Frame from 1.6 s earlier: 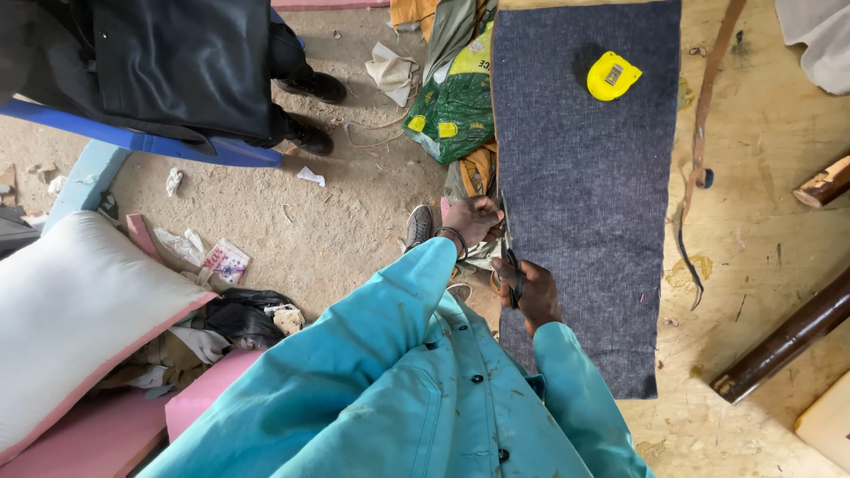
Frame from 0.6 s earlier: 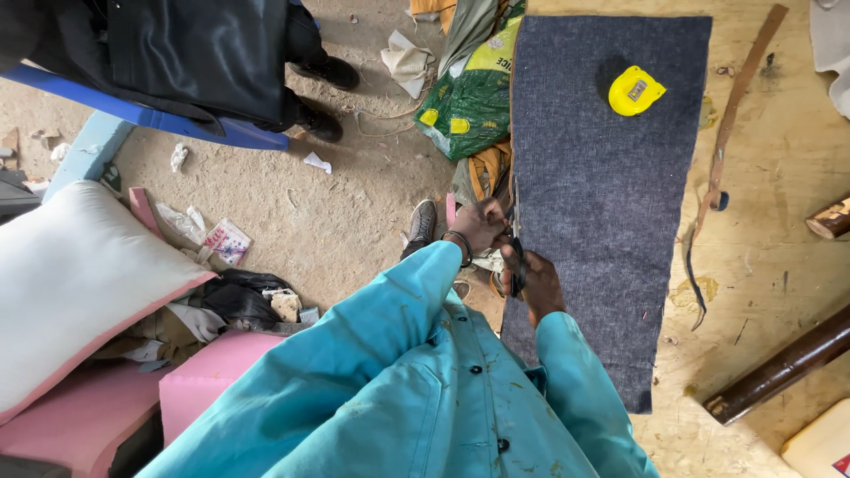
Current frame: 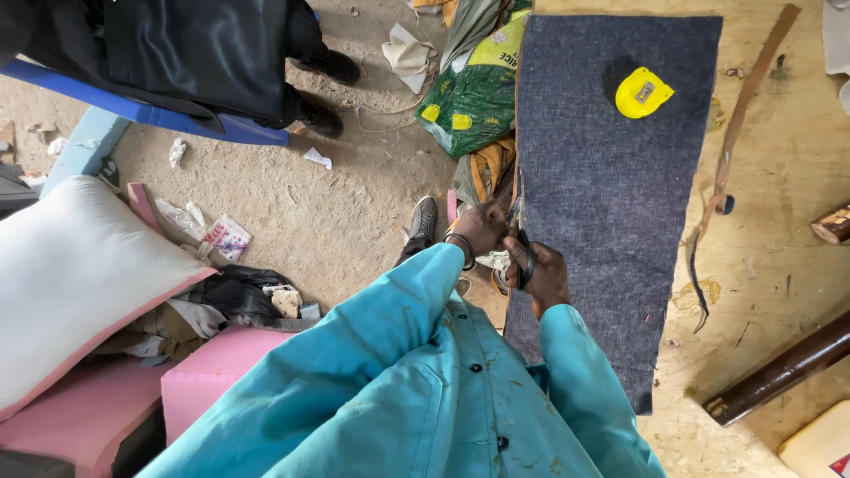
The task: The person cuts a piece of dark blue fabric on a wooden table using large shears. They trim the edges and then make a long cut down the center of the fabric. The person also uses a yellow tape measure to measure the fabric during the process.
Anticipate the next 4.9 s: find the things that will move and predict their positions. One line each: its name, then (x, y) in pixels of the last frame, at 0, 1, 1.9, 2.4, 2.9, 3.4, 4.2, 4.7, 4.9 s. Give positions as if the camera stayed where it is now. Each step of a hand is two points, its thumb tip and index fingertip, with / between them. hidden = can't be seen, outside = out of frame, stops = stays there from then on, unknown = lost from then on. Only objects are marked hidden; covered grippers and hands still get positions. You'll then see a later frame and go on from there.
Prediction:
large black-handled shears: (519, 236) (518, 202) (526, 181) (523, 177) (523, 161) (524, 147) (522, 129) (524, 124) (523, 108)
thin strip of dark blue fabric: (511, 207) (496, 192) (509, 174) (516, 153) (514, 148) (515, 143) (510, 142) (513, 136) (514, 132)
left hand: (504, 224)/(502, 225) (476, 209)/(473, 207) (514, 151)/(515, 153) (514, 152)/(509, 156) (503, 148)/(499, 153) (500, 140)/(494, 148) (507, 109)/(510, 113) stops
right hand: (504, 239)/(509, 264) (506, 200)/(503, 233) (519, 180)/(509, 214) (506, 190)/(512, 218) (506, 168)/(511, 201) (510, 150)/(509, 184) (510, 127)/(507, 168) (510, 124)/(511, 170) (509, 110)/(506, 157)

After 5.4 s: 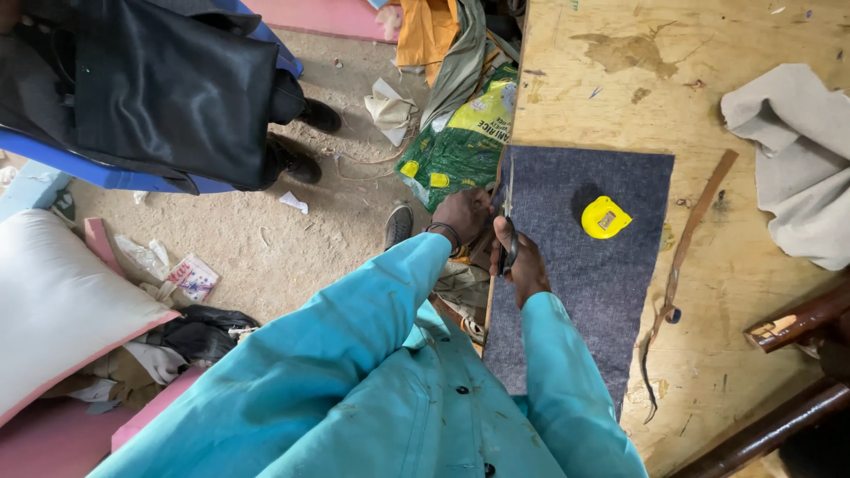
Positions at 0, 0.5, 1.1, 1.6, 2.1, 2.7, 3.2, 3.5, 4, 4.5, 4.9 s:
large black-handled shears: (509, 214) (511, 202) (515, 185) (524, 225) (578, 428) (486, 477) (487, 419) (488, 413) (489, 414) (491, 408) (489, 400)
thin strip of dark blue fabric: (498, 195) (500, 191) (499, 184) (457, 177) (452, 167) stops
left hand: (485, 210)/(489, 210) (483, 208)/(485, 211) (477, 207)/(480, 211) (478, 219)/(473, 203) (502, 276)/(484, 264) (482, 333)/(477, 332) (484, 336)/(482, 336) (484, 337)/(482, 336) (486, 329)/(483, 329) (485, 333)/(483, 340) (486, 338)/(483, 341)
right hand: (500, 217)/(490, 248) (500, 202)/(492, 236) (502, 187)/(500, 218) (493, 246)/(500, 255) (550, 449)/(546, 439) outside (474, 428)/(474, 444) (477, 420)/(473, 436) (477, 422)/(479, 439) (484, 414)/(478, 428) (477, 406)/(479, 426)

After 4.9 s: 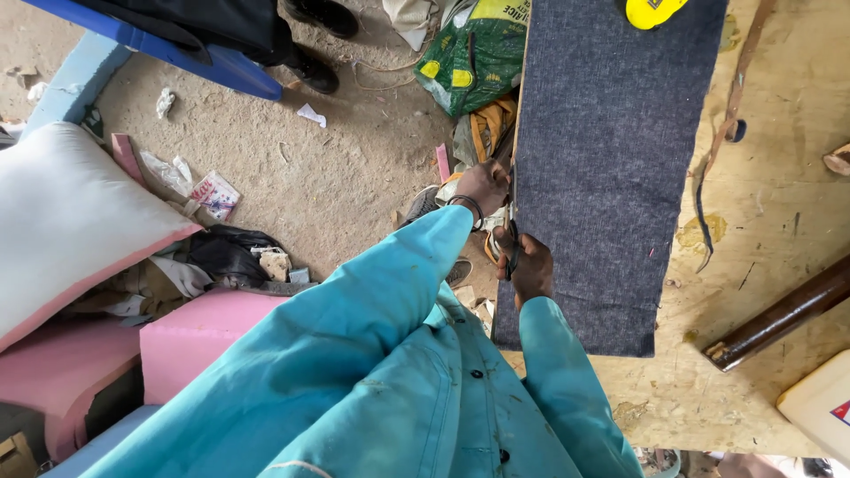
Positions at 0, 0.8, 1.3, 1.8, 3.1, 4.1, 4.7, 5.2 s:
large black-handled shears: (513, 220) (512, 208) (507, 240) (570, 302) (543, 395) (547, 389) (554, 388) (547, 385)
left hand: (509, 178)/(506, 185) (502, 177)/(502, 183) (487, 165)/(485, 177) (524, 196)/(504, 190) (510, 338)/(492, 335) (509, 332)/(490, 332) (512, 337)/(495, 325) (507, 334)/(493, 325)
right hand: (498, 226)/(501, 254) (499, 210)/(500, 239) (481, 257)/(497, 272) (546, 313)/(544, 334) (534, 419)/(540, 433) (539, 404)/(537, 416) (542, 413)/(553, 420) (537, 407)/(550, 417)

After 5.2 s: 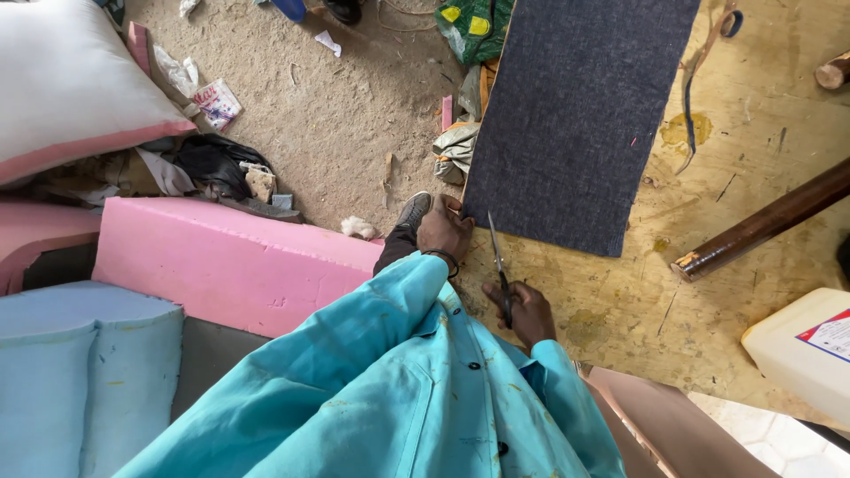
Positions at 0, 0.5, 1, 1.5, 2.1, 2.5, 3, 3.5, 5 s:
large black-handled shears: (501, 268) (568, 268) (612, 191) (616, 133) (620, 157) (530, 196) (561, 196) (556, 218) (527, 278)
yellow tape measure: outside outside outside outside (560, 72) (486, 215) (446, 207) stops
left hand: (470, 221)/(457, 211) (454, 181)/(447, 176) (594, 63)/(587, 57) outside (577, 76)/(561, 77) (503, 225)/(494, 219) (459, 221)/(457, 213) (448, 206)/(444, 207) (452, 213)/(442, 215)
right hand: (486, 286)/(498, 306) (547, 288)/(550, 308) (578, 201)/(573, 216) (588, 151)/(594, 169) (580, 171)/(584, 183) (497, 229)/(512, 220) (533, 236)/(548, 221) (526, 245)/(544, 249) (510, 302)/(524, 309)

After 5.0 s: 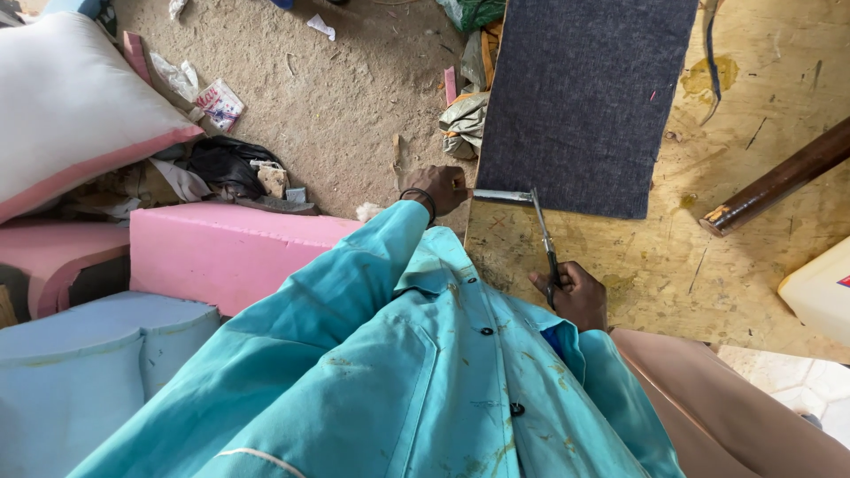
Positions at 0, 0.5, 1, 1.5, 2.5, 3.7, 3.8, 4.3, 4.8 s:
large black-handled shears: (549, 248) (543, 174) (523, 163) (521, 170) (520, 267) (508, 238) stops
left hand: (466, 191)/(456, 193) (447, 186)/(438, 189) (460, 193)/(449, 191) (475, 193)/(469, 193) stops
right hand: (533, 275)/(548, 280) (521, 209)/(545, 206) (510, 201)/(528, 195) (505, 205)/(521, 202) (506, 289)/(511, 295) (490, 255)/(494, 271) stops

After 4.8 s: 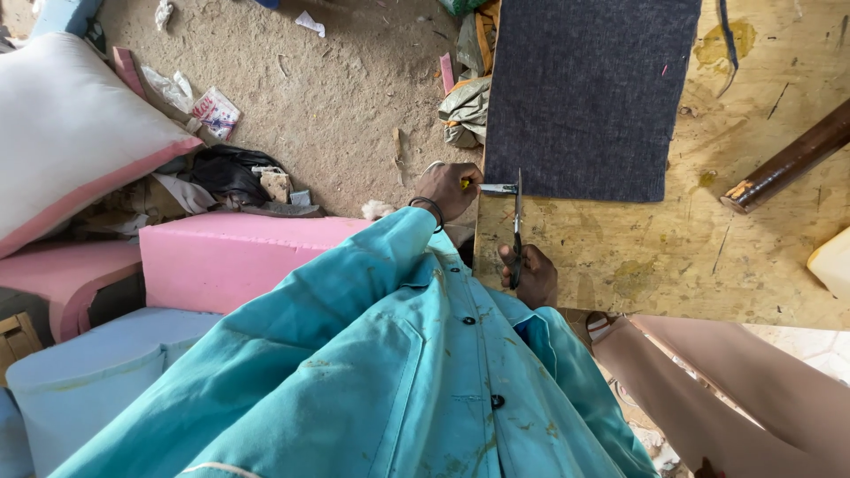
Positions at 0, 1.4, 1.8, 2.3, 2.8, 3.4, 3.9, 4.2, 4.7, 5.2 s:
large black-handled shears: (517, 227) (517, 213) (517, 214) (517, 213) (516, 209) (516, 201) (517, 193) (519, 192) (515, 184) (516, 186)
yellow tape measure: (466, 183) (467, 144) (466, 144) (465, 144) (466, 144) (464, 142) (465, 140) (464, 137) (465, 122) (467, 122)
left hand: (478, 188)/(478, 187) (479, 149)/(482, 151) (478, 148)/(480, 152) (479, 149)/(479, 150) (480, 149)/(481, 150) (480, 148)/(480, 149) (479, 145)/(480, 147) (478, 144)/(482, 145) (480, 130)/(481, 131) (481, 132)/(482, 130)
right hand: (499, 245)/(504, 265) (498, 226)/(501, 256) (498, 229)/(503, 255) (501, 227)/(505, 254) (499, 221)/(501, 252) (498, 212)/(504, 239) (497, 202)/(502, 234) (498, 209)/(506, 232) (496, 194)/(498, 228) (495, 200)/(505, 226)

